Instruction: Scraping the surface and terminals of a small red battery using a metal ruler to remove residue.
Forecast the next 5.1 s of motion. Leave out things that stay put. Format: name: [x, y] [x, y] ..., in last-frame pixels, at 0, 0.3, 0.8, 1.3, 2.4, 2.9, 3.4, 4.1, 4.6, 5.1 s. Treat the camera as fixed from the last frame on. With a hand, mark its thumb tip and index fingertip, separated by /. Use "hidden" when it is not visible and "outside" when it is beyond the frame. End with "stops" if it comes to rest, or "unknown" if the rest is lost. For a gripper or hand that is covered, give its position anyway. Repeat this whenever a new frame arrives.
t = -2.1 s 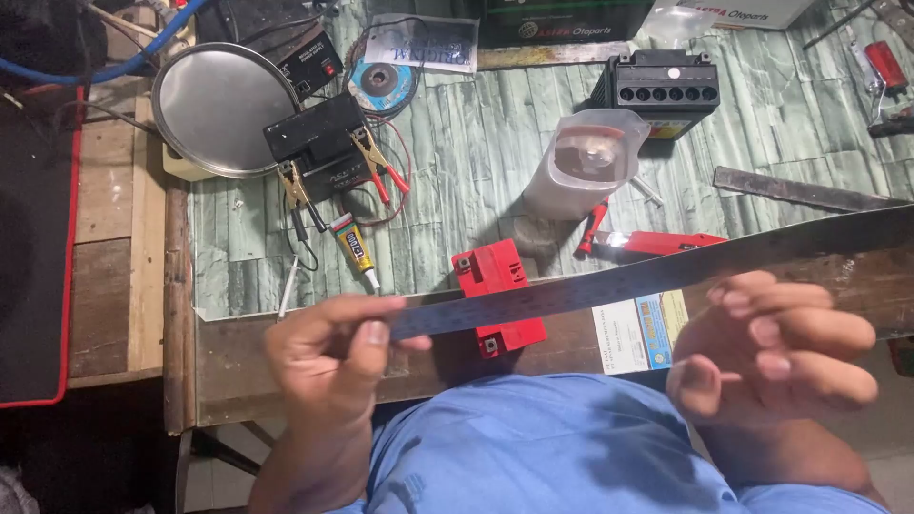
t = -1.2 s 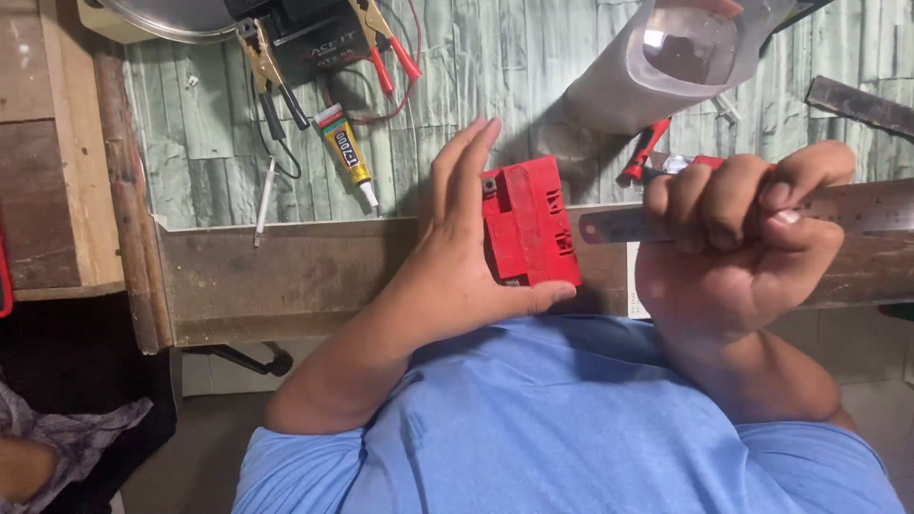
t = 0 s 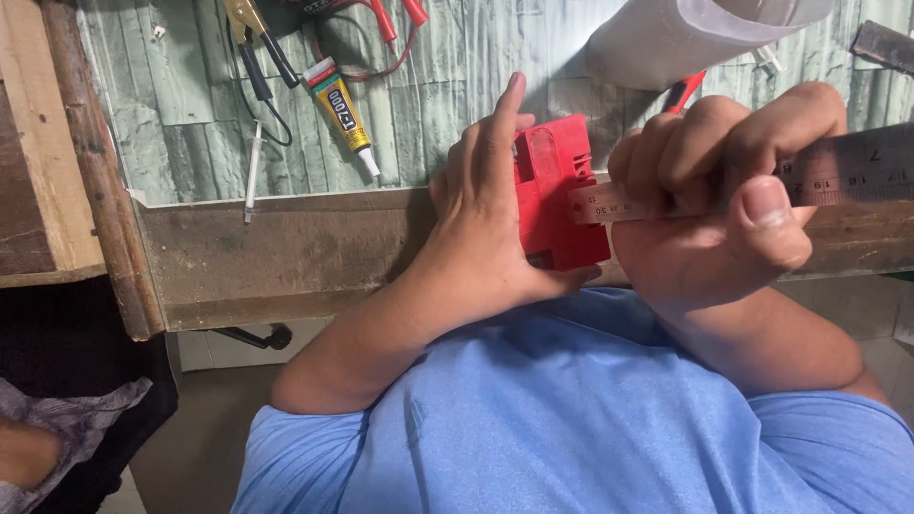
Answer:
small red battery: [557, 194] [554, 195] [549, 196] [552, 193] [591, 224] [593, 227] [582, 227] [625, 198] [623, 195] [617, 200]
long steel ruler: [814, 174] [849, 164] [803, 172] [812, 200] [841, 210] [824, 211] [838, 221] [703, 184] [678, 205] outside
left hand: [595, 277]/[509, 82] [597, 279]/[506, 83] [601, 279]/[505, 83] [601, 266]/[508, 87] [609, 240]/[586, 145] [612, 239]/[581, 131] [602, 256]/[575, 132] [577, 283]/[644, 124] [560, 293]/[638, 86] [568, 278]/[630, 116]
right hand: [747, 186]/[748, 172] [829, 133]/[726, 176] [701, 151]/[676, 194] [724, 166]/[694, 208] outside [794, 279]/[812, 245] [623, 250]/[610, 199] [723, 234]/[688, 177] [710, 234]/[639, 201] [708, 229]/[630, 198]

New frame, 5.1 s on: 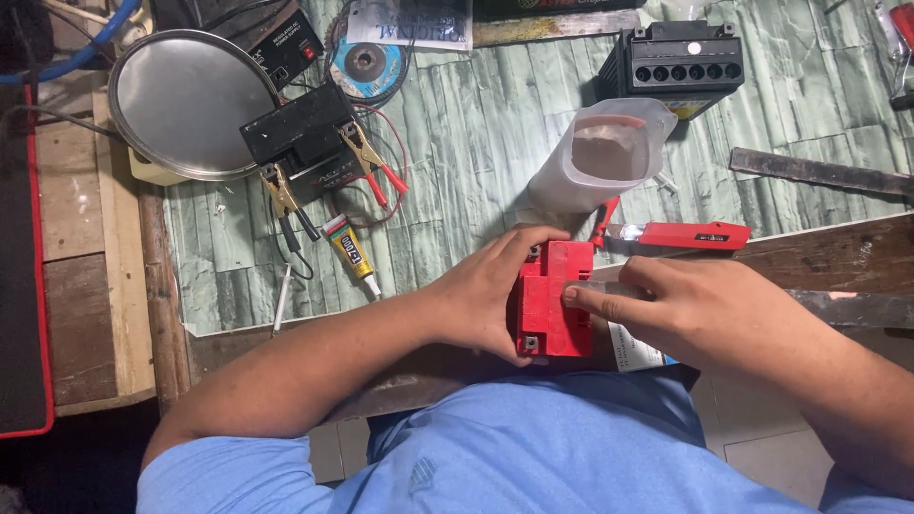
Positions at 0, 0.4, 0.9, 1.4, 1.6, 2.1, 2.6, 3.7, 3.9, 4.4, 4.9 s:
small red battery: [554, 298] [555, 296] [557, 297] [557, 296] [558, 295] [559, 294] [558, 293] [560, 291] [560, 292] [562, 293] [556, 319]
long steel ruler: [814, 307] [812, 302] [820, 315] [626, 290] [628, 289] [619, 290] [626, 295] [624, 319] [592, 328] [595, 322] [658, 329]
left hand: [538, 362]/[561, 236] [541, 364]/[562, 235] [543, 364]/[564, 237] [548, 362]/[565, 237] [547, 361]/[565, 238] [551, 358]/[565, 237] [551, 359]/[565, 236] [553, 360]/[565, 234] [558, 360]/[566, 236] [562, 357]/[565, 236] [515, 347]/[552, 265]
right hand: [645, 312]/[575, 294] [626, 301]/[578, 278] [655, 314]/[585, 289] [680, 301]/[597, 287] [680, 299]/[598, 286] [674, 323]/[600, 291] [667, 314]/[587, 292] [666, 340]/[598, 315] [650, 338]/[622, 312] [610, 331]/[651, 322] [662, 342]/[687, 330]

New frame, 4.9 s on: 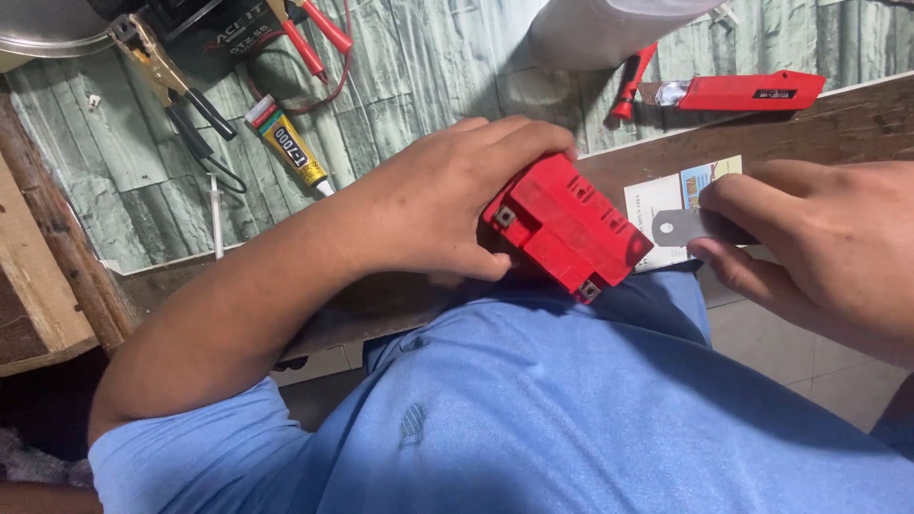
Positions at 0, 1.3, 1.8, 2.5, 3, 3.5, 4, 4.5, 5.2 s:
long steel ruler: [693, 227] [640, 217] [636, 214] [629, 210] [629, 208] [629, 208] [628, 205] [619, 200] [620, 199]
left hand: [514, 266]/[564, 154] [589, 305]/[589, 147] [581, 293]/[586, 146] [572, 298]/[585, 143] [570, 298]/[586, 142] [579, 300]/[582, 140] [582, 302]/[586, 139] [593, 295]/[587, 131] [590, 304]/[587, 132]
right hand: [698, 243]/[729, 226] [641, 240]/[712, 230] [641, 229]/[716, 225] [652, 222]/[727, 231] [646, 219]/[719, 210] [642, 233]/[699, 217] [642, 212]/[718, 223] [743, 168]/[735, 227] [665, 186]/[708, 205]

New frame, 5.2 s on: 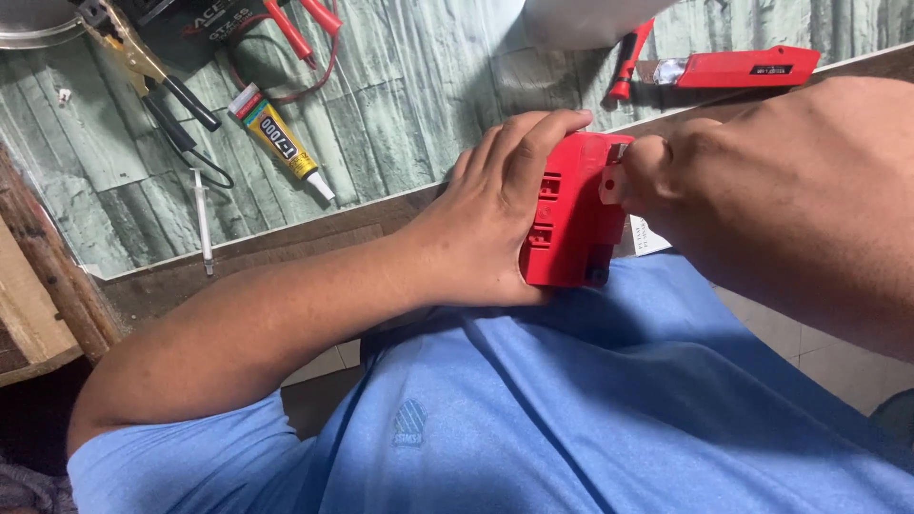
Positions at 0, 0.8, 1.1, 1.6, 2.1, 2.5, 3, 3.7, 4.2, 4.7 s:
long steel ruler: [615, 184] [629, 190] [617, 187] [616, 190] [617, 203] [623, 204] [633, 206] [648, 202] [632, 205] [641, 207]
left hand: [589, 292]/[582, 115] [569, 295]/[584, 119] [586, 290]/[585, 117] [585, 284]/[587, 114] [589, 285]/[589, 113] [582, 290]/[586, 111] [586, 293]/[589, 114] [590, 290]/[585, 117] [582, 287]/[581, 115] [575, 289]/[585, 117]
right hand: [661, 169]/[704, 187] [646, 202]/[703, 184] [707, 166]/[722, 205] [705, 171]/[720, 216] [681, 204]/[719, 213] [641, 227]/[689, 200] [641, 224]/[715, 214] [668, 212]/[730, 197] [660, 227]/[700, 202] [651, 228]/[673, 169]

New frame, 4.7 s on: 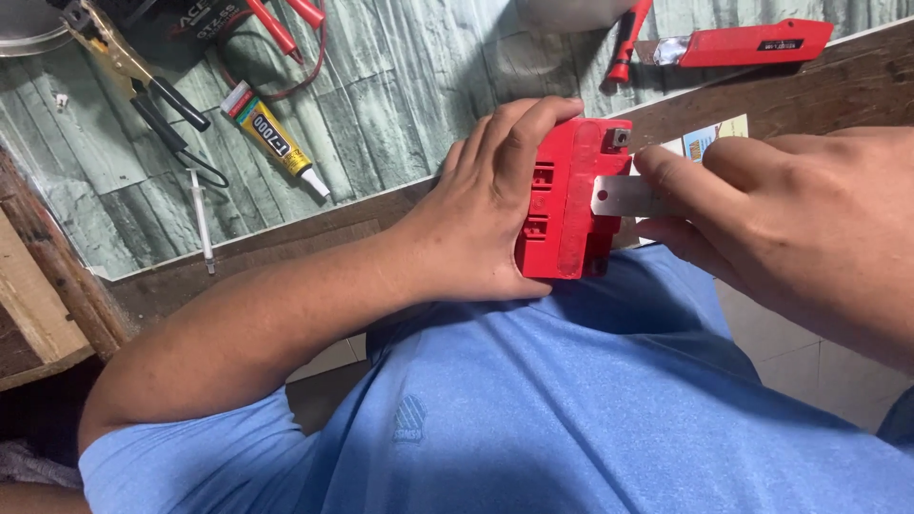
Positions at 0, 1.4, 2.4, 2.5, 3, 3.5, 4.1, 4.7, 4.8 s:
long steel ruler: [636, 196] [621, 223] [622, 219] [619, 220] [628, 201] [635, 169] [630, 193] stops
right hand: [647, 218]/[668, 156] [652, 239]/[676, 211] [646, 241]/[679, 214] [645, 241]/[659, 209] [656, 214]/[693, 185] [651, 172]/[721, 162] [649, 196]/[715, 189] [647, 216]/[695, 185] [647, 215]/[692, 185]

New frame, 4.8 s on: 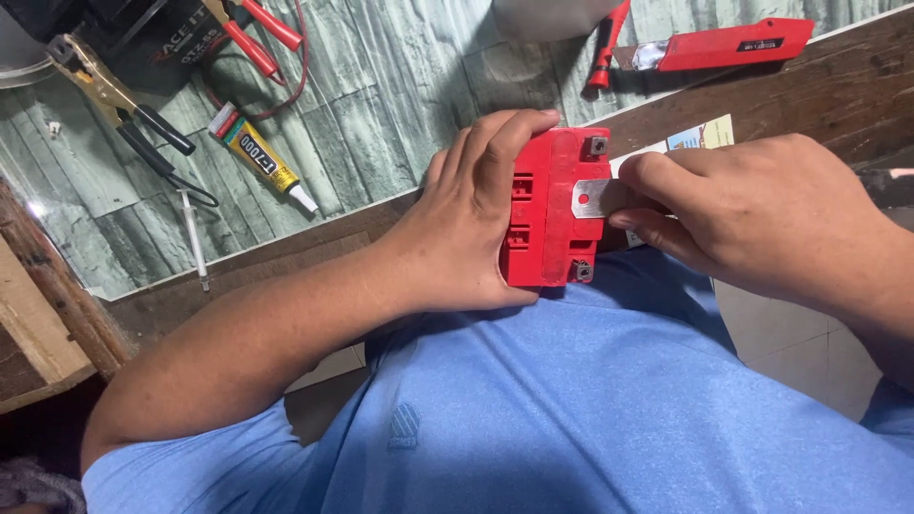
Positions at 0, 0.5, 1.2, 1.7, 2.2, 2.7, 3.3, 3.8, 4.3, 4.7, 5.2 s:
long steel ruler: [606, 198] [613, 193] [604, 190] [614, 175] [604, 188] [601, 179] [595, 174] [606, 174] [657, 154] outside outside
left hand: [555, 291]/[547, 117] [564, 286]/[550, 114] [568, 292]/[551, 116] [579, 291]/[551, 115] [580, 290]/[551, 115] [574, 286]/[554, 116] [576, 283]/[554, 115] [561, 294]/[558, 115] [547, 287]/[550, 113] stops
right hand: [629, 219]/[672, 187] [631, 205]/[673, 174] [620, 173]/[681, 175] [607, 167]/[704, 178] [615, 181]/[691, 177] [641, 164]/[701, 190] [669, 151]/[693, 167] [663, 186]/[683, 163] [748, 196]/[631, 154] [748, 190]/[619, 151] [752, 197]/[621, 150]

